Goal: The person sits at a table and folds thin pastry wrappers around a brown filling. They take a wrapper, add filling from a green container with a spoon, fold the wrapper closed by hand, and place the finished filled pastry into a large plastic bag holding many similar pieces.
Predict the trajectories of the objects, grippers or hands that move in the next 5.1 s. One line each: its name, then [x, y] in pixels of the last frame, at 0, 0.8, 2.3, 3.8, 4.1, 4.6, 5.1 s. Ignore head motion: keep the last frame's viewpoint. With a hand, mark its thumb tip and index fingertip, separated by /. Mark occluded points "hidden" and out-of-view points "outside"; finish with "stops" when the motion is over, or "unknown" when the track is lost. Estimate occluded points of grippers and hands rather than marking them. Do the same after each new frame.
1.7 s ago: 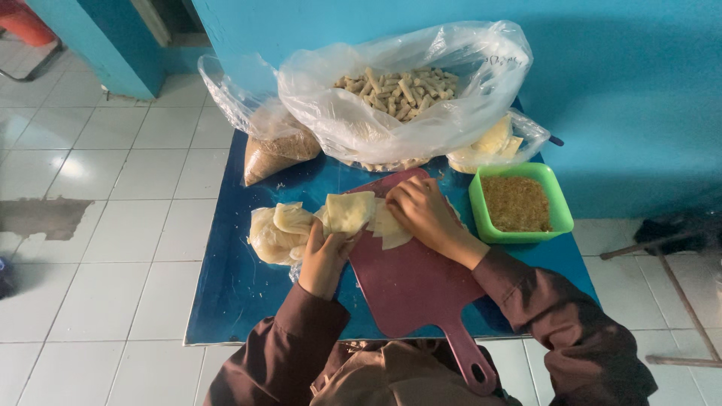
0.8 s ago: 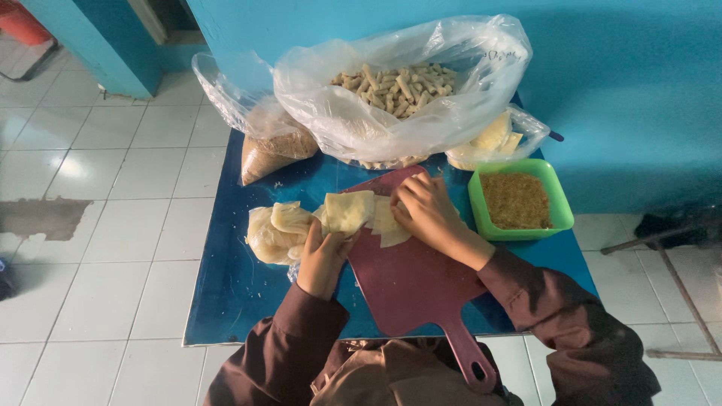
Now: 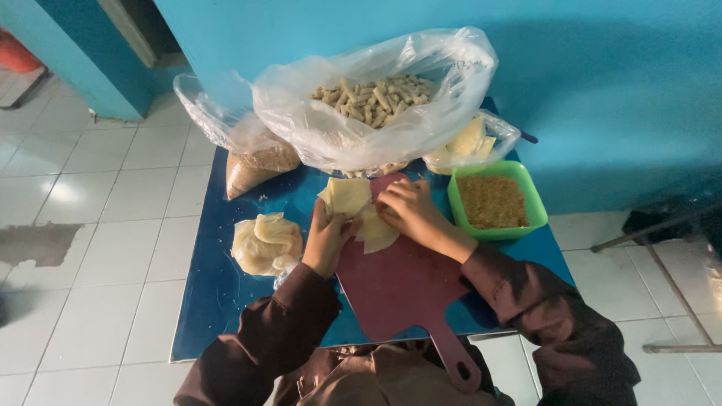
stack of pale pastry wrappers: [346, 196] [358, 187] [345, 191] [374, 198] [377, 201] stops
left hand: [348, 212]/[341, 194] [356, 196]/[350, 174] [344, 206]/[338, 178] [373, 216]/[378, 188] [371, 215]/[381, 189] [379, 213]/[380, 188] [374, 204]/[378, 190]
right hand: [378, 215]/[379, 207] [376, 216]/[373, 201] [383, 214]/[379, 209] [388, 211]/[383, 201] [389, 206]/[389, 201] [386, 209]/[386, 203] [411, 176]/[405, 178]

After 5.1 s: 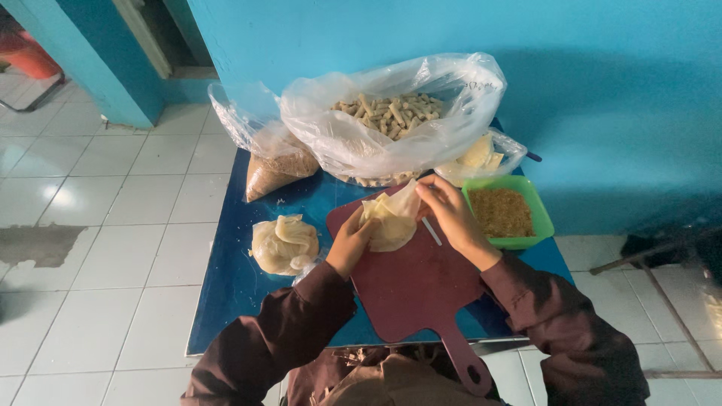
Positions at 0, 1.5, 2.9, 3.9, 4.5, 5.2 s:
stack of pale pastry wrappers: [380, 214] [373, 233] [358, 213] stops
thin pastry wrapper: [403, 203] [391, 227] [387, 233] stops
left hand: [382, 214]/[386, 201] [385, 241]/[396, 223] [352, 208]/[360, 192] stops
right hand: [419, 188]/[413, 190] [398, 231]/[393, 220] [394, 228]/[398, 220] [393, 238]/[395, 230] [391, 227]/[397, 222] [391, 226]/[396, 221]

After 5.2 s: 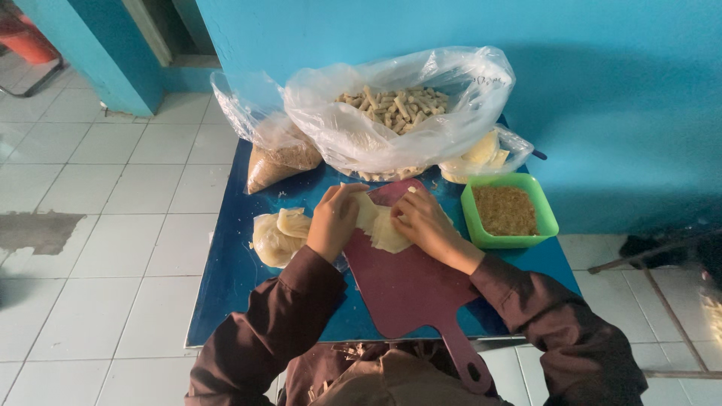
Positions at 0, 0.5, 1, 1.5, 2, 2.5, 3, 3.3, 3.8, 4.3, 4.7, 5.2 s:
stack of pale pastry wrappers: [362, 210] [368, 201] [389, 206] [391, 204] [390, 204] [388, 210] [388, 210] [391, 213] [390, 215] [378, 209] stops
torn pastry wrapper scrap: hidden hidden hidden hidden hidden hidden hidden hidden [412, 199] [421, 191] [494, 142] [519, 124]
left hand: [354, 202]/[364, 186] [358, 202]/[358, 167] [374, 211]/[379, 181] [378, 220]/[385, 183] [385, 222]/[388, 185] [383, 223]/[390, 189] [384, 228]/[391, 189] [385, 226]/[391, 196] [382, 214]/[384, 197] [364, 203]/[364, 186] [363, 199]/[361, 183] [368, 197]/[366, 179]
right hand: [393, 221]/[397, 217] [398, 214]/[396, 210] [407, 210]/[398, 202] [391, 235]/[392, 220] [391, 233]/[393, 220] [404, 211]/[405, 207] [398, 218]/[401, 214] [413, 201]/[410, 202] [429, 186]/[424, 188] [454, 165]/[447, 165] [510, 120]/[508, 119] [525, 76]/[529, 76]

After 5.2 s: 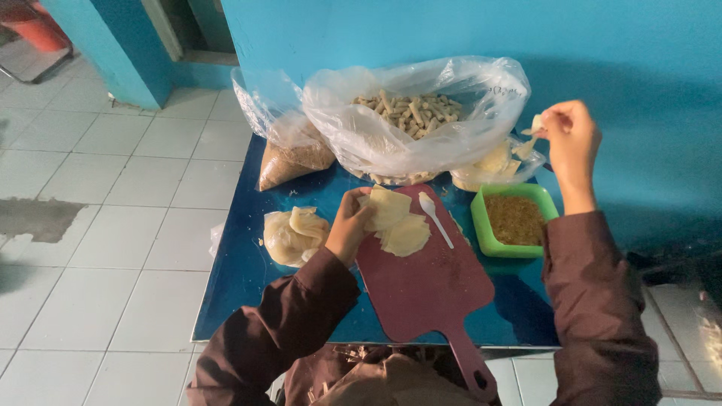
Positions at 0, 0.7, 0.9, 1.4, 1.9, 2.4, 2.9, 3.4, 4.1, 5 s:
stack of pale pastry wrappers: [387, 209] [401, 213] [405, 215] [398, 219] [368, 246] [370, 260] [370, 272] [374, 280] [397, 227] [394, 218]
thin pastry wrapper: hidden hidden hidden [409, 206] [430, 193] [407, 224] [401, 233] [403, 235] [409, 248] [409, 248]
left hand: [376, 200]/[374, 182] [384, 212]/[389, 189] [389, 218]/[392, 193] [384, 216]/[384, 195] [375, 201]/[402, 218] [394, 229]/[405, 218] [393, 243]/[383, 212] [393, 256]/[382, 217] [384, 225]/[393, 207] [393, 232]/[395, 203]
right hand: [539, 89]/[543, 89] [524, 93]/[515, 86] [447, 178]/[444, 168] [419, 196]/[416, 196] [436, 184]/[431, 183] [413, 215]/[405, 211] [414, 235]/[413, 229] [415, 239]/[413, 232] [414, 225]/[411, 215] [413, 224]/[414, 220]

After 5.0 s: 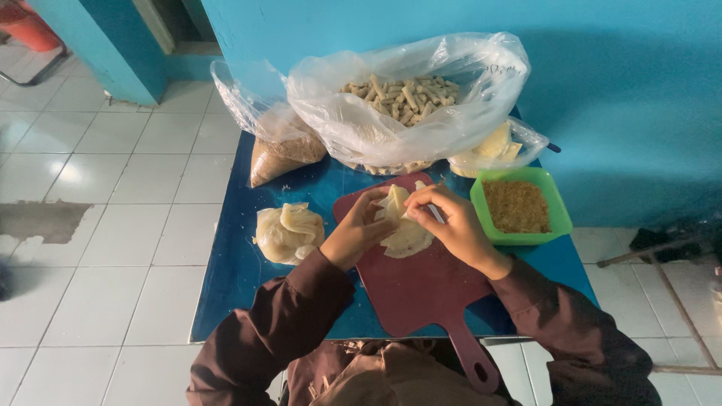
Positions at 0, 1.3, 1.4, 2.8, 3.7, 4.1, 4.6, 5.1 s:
stack of pale pastry wrappers: [393, 208] [392, 210] [392, 208] [360, 262] hidden hidden hidden [380, 242]
thin pastry wrapper: hidden hidden hidden [398, 210] [407, 227] [408, 224] [409, 226] [412, 231]
left hand: [393, 222]/[394, 191] [400, 231]/[394, 197] [398, 230]/[392, 198] [384, 213]/[399, 216] [393, 252]/[387, 220] [389, 234]/[379, 210] [393, 248]/[387, 228] [370, 209]/[380, 196]
right hand: [412, 214]/[413, 210] [404, 224]/[406, 220] [405, 223]/[407, 220] [409, 221]/[409, 212] [424, 241]/[423, 226] [422, 224]/[422, 216] [424, 238]/[425, 229] [403, 255]/[402, 235]

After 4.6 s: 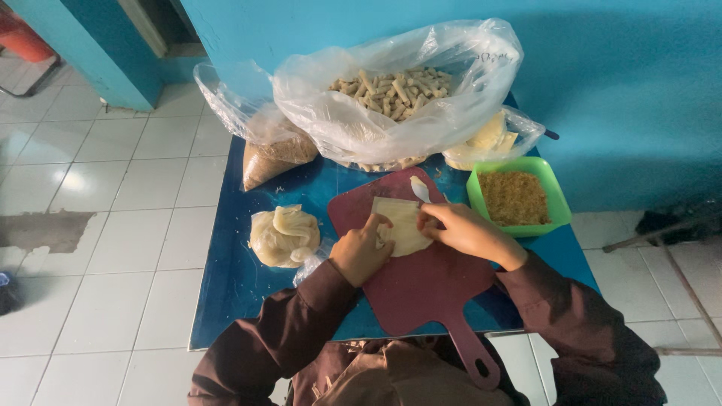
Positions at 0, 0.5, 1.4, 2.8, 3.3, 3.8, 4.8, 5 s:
stack of pale pastry wrappers: hidden [379, 239] [392, 210] [362, 269] [366, 280] [367, 281] [395, 214] [394, 214]
thin pastry wrapper: hidden hidden hidden [403, 231] [399, 230] [399, 232] [403, 247] [403, 247]
left hand: [393, 244]/[386, 223] [368, 205]/[377, 192] [385, 221]/[390, 211] [395, 238]/[406, 228] [387, 249]/[383, 230] [391, 248]/[382, 238] [384, 220]/[385, 215] [388, 221]/[391, 213]
right hand: [424, 232]/[424, 223] [402, 251]/[400, 231] [401, 230]/[402, 219] [416, 218]/[410, 212] [417, 242]/[418, 224] [419, 245]/[416, 228] [402, 237]/[406, 222] [408, 230]/[410, 223]

